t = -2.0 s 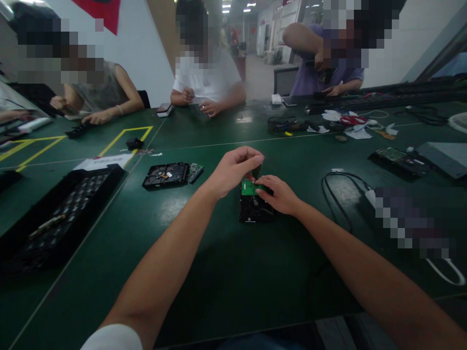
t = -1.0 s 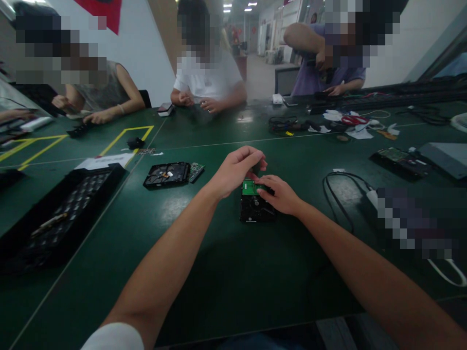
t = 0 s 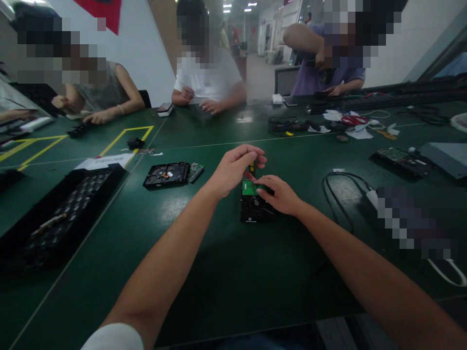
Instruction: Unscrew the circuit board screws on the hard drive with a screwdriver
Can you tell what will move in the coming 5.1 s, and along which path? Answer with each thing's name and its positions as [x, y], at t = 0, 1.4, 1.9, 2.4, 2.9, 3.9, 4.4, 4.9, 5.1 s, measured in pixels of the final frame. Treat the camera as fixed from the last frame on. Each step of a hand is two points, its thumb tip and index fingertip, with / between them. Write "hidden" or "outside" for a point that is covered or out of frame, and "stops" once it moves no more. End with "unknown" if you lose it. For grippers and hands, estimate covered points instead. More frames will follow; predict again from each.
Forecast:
left hand: [260, 153]/[264, 155] [261, 154]/[265, 154] [260, 149]/[264, 156] [265, 156]/[256, 160] [265, 156]/[258, 159] [263, 151]/[268, 160] [269, 158]/[258, 162] [260, 154]/[266, 157] [263, 156]/[260, 160]

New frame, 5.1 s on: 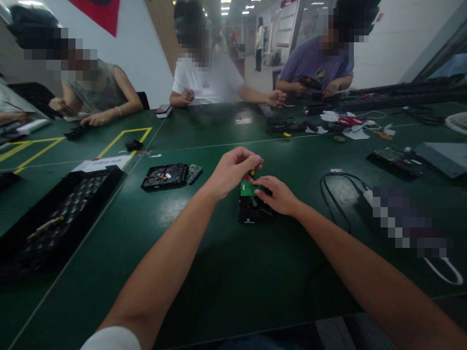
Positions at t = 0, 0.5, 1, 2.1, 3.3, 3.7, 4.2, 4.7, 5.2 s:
left hand: [261, 157]/[258, 161] [254, 151]/[262, 158] [265, 161]/[262, 159] [260, 154]/[264, 156] [262, 154]/[260, 162] [265, 159]/[255, 161] [259, 153]/[262, 160] stops

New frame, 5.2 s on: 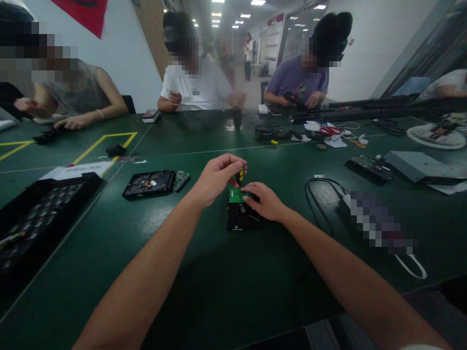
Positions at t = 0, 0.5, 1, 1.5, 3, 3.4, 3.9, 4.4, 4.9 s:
left hand: [244, 163]/[245, 166] [245, 166]/[243, 167] [245, 163]/[248, 168] [240, 162]/[245, 169] [246, 165]/[246, 165] [252, 170]/[244, 168] [241, 164]/[252, 165] [248, 170]/[241, 165] [245, 163]/[240, 166]

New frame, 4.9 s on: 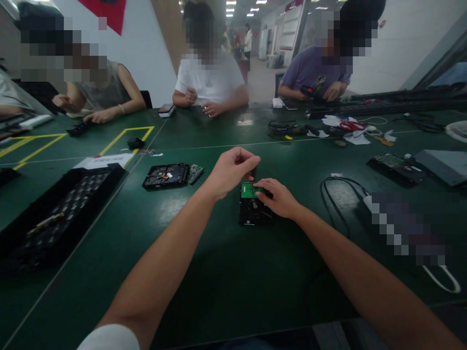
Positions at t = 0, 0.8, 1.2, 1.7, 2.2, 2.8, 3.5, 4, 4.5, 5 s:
left hand: [262, 158]/[256, 161] [265, 164]/[255, 165] [267, 165]/[267, 164] [266, 165]/[255, 162] [260, 156]/[265, 163] [267, 161]/[264, 164] [265, 162]/[257, 161] [258, 158]/[262, 160] [259, 156]/[264, 161] [268, 165]/[259, 164]

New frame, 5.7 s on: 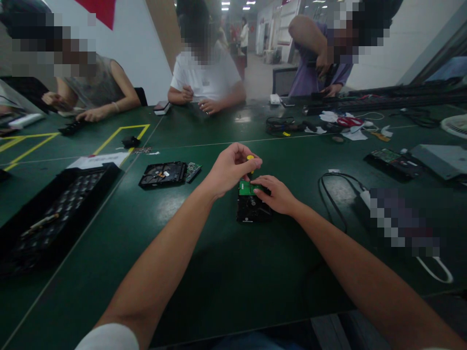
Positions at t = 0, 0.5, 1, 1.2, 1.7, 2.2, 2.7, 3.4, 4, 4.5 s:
yellow and black screwdriver: [250, 170] [249, 170] [247, 167] [248, 169] [241, 160] [237, 161] [239, 161] [275, 166] [279, 170] [281, 168]
left hand: [263, 161]/[254, 156] [263, 162]/[261, 157] [261, 158]/[259, 155] [262, 159]/[261, 156] [253, 145]/[252, 145] [249, 142]/[248, 144] [252, 142]/[251, 145] [254, 154]/[255, 152] [253, 168]/[254, 168] [251, 165]/[253, 165]
right hand: [256, 191]/[250, 183] [256, 191]/[250, 183] [256, 189]/[250, 183] [257, 188]/[250, 183] [258, 185]/[254, 177] [251, 188]/[252, 177] [253, 185]/[253, 177] [276, 172]/[273, 155] [280, 173]/[277, 165] [281, 171]/[281, 164]

